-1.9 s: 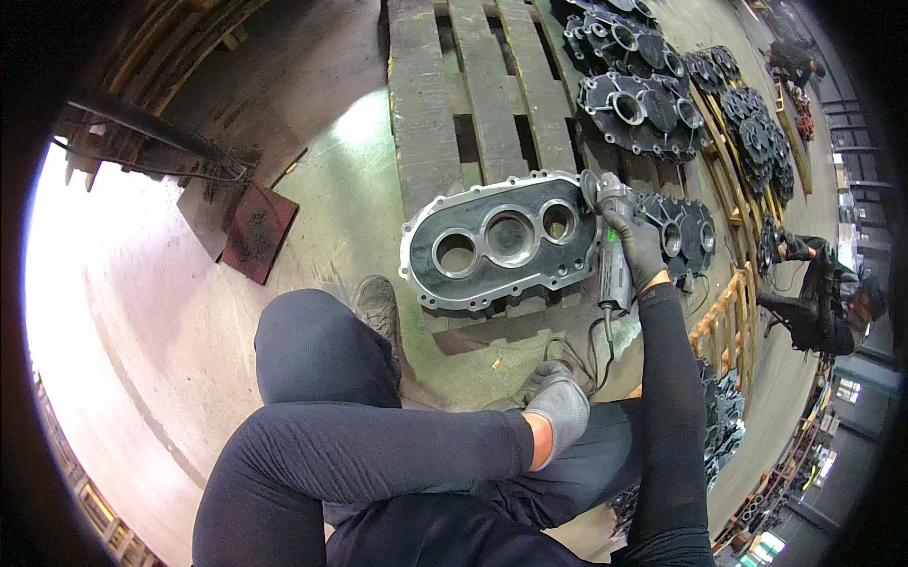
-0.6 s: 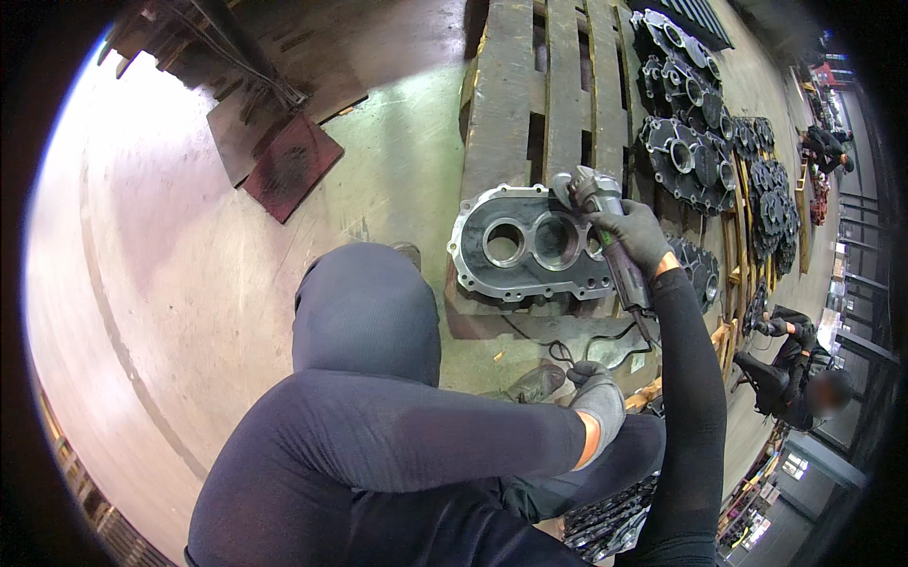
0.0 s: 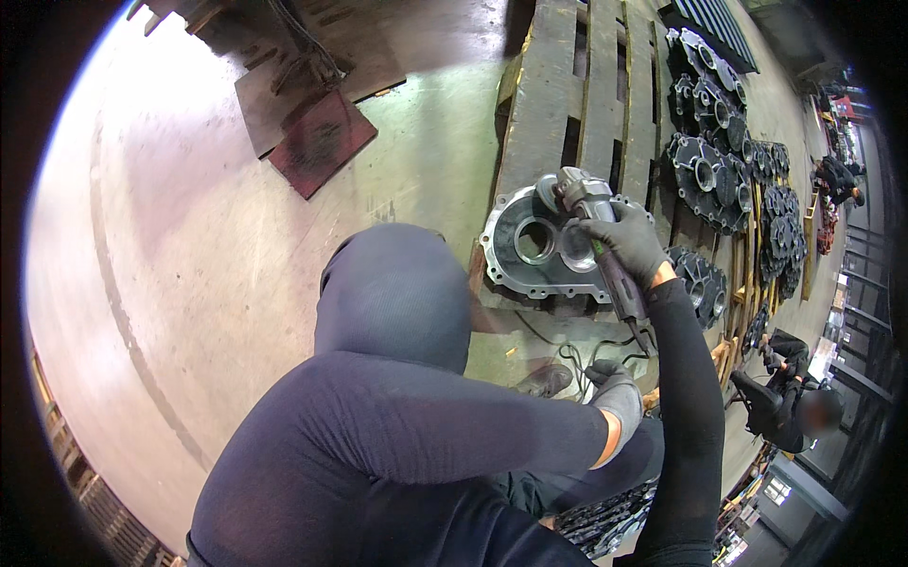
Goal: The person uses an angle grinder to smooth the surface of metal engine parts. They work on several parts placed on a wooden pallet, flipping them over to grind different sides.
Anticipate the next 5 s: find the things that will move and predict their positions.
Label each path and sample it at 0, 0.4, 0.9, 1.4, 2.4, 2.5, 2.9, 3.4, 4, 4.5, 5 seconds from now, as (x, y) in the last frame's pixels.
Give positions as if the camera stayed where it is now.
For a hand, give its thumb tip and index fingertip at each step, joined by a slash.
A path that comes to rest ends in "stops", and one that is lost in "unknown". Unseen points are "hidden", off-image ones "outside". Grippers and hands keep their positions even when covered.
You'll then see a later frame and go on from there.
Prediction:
grey angle grinder: (604, 244) (568, 233) (540, 258) (534, 317) (591, 347) (595, 351) (611, 352) (605, 351) (613, 349) (628, 352) (627, 352)
left hand: (569, 428)/(586, 412) (584, 419)/(587, 397) (549, 424)/(561, 411) (565, 434)/(576, 420) (515, 437)/(516, 428) (518, 435)/(518, 426) (530, 432)/(526, 426) (532, 422)/(528, 417) (535, 420)/(533, 414) (538, 425)/(539, 418) (546, 421)/(545, 415)
right hand: (584, 223)/(596, 213) (544, 222)/(560, 203) (519, 264)/(540, 233) (519, 334)/(533, 284) (580, 364)/(595, 320) (585, 366)/(599, 325) (596, 365)/(619, 325) (591, 365)/(614, 324) (597, 362)/(621, 324) (631, 340)/(640, 330) (635, 334)/(631, 328)

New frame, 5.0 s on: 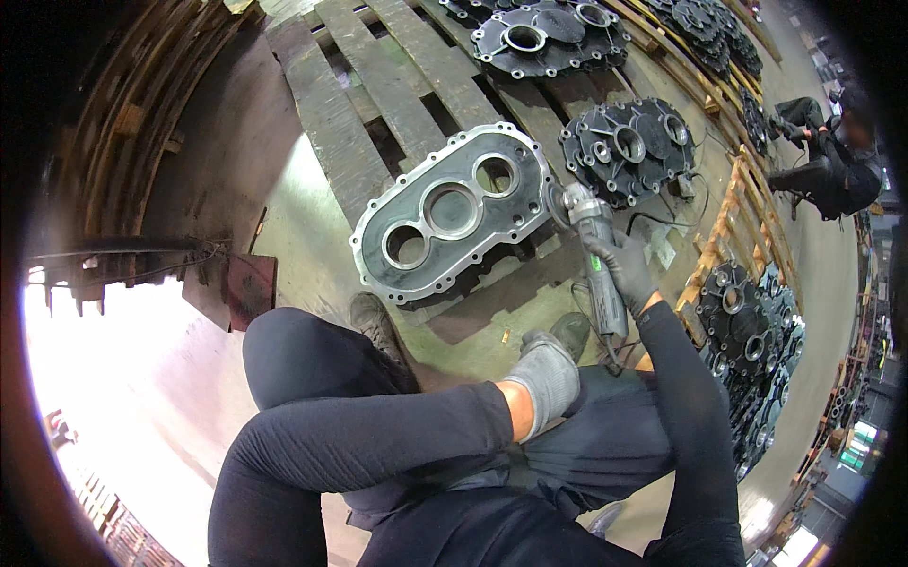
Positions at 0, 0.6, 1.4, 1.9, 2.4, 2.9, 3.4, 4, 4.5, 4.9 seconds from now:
grey angle grinder: (600, 262) (573, 288) (576, 318) (716, 259) (688, 236) (693, 236) (734, 240) (744, 242) (750, 246) (738, 234)
dark metal gearbox cover: (453, 213) (453, 213) (453, 213) (452, 203) (426, 180) (445, 219) (545, 218) (630, 98) (596, 72) (569, 63)
left hand: (543, 393)/(542, 386) (546, 390)/(548, 377) (548, 345)/(543, 340) (471, 242)/(469, 225) (424, 206)/(432, 186) (460, 239)/(471, 201) (582, 193)/(585, 171) (678, 96)/(687, 92) (643, 67)/(649, 61) (586, 35)/(599, 28)
right hand: (587, 240)/(589, 235) (571, 274)/(571, 276) (572, 296)/(571, 291) (755, 227)/(713, 215) (729, 214)/(694, 201) (734, 215)/(697, 203) (762, 225)/(735, 213) (773, 230)/(748, 215) (774, 228)/(749, 216) (766, 212)/(741, 203)

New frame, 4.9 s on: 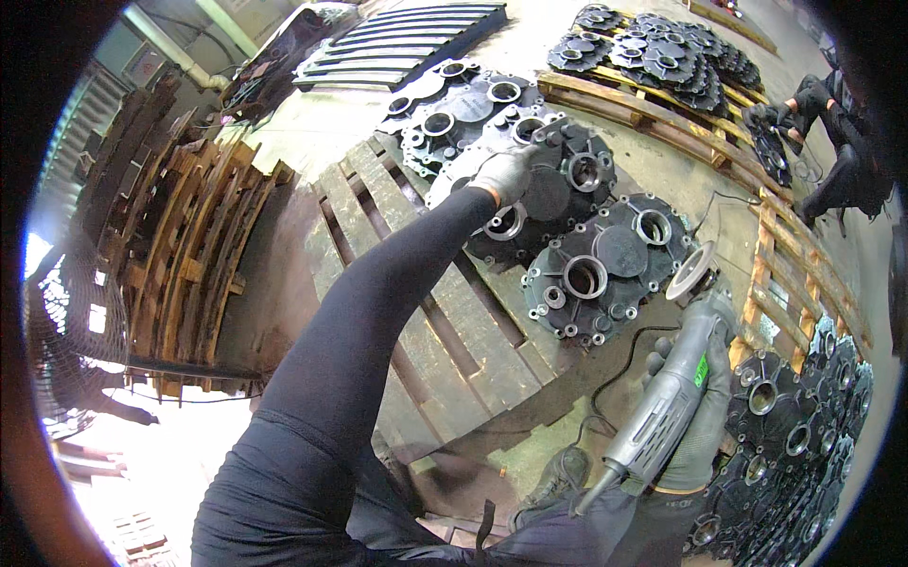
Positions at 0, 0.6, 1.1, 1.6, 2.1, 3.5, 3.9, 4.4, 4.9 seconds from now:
grey angle grinder: (678, 380) (674, 392) (668, 403) (575, 407) outside (771, 520) (772, 525) (749, 530) (702, 511)
dark metal gearbox cover: (776, 412) (776, 412) (776, 412) (776, 412) (776, 412) (788, 419) (775, 420) (648, 398) (500, 356)
left hand: (525, 168)/(538, 151) (512, 341)/(524, 328) (374, 480)/(441, 477) (391, 551)/(441, 536) outside (759, 485)/(752, 472) (766, 467)/(758, 464) (665, 408)/(660, 395) (509, 369)/(504, 358)
right hand: (723, 337)/(689, 334) (720, 358)/(700, 325) (649, 357)/(628, 322) (589, 390)/(579, 360) outside/(735, 543) (790, 512)/(779, 493) (792, 516)/(782, 501) (799, 514)/(784, 491) (761, 495)/(744, 464)

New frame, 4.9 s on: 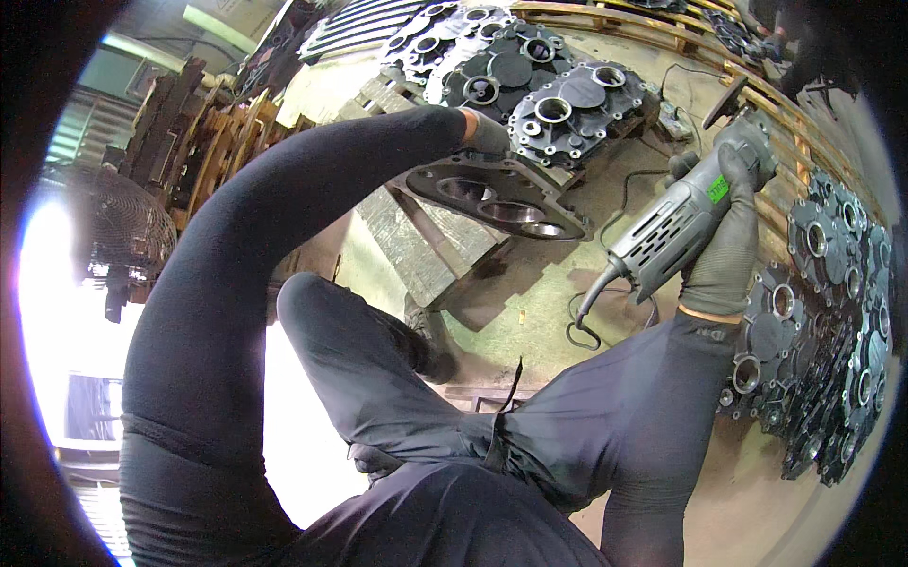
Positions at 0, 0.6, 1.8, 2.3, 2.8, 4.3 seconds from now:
grey angle grinder: (690, 210) (625, 186) (456, 193) (496, 215) (523, 234) (560, 246)
dark metal gearbox cover: (494, 196) (404, 173) (435, 255) (431, 254) (450, 227) (397, 226)
left hand: (490, 169)/(486, 166) (404, 157)/(393, 163) (388, 255)/(378, 274) (380, 253)/(375, 270) (401, 212)/(399, 213) (364, 192)/(371, 176)
right hand: (728, 153)/(704, 153) (635, 121)/(624, 135) (432, 146)/(451, 158) (477, 184)/(498, 185) (502, 208)/(520, 208) (535, 243)/(565, 225)

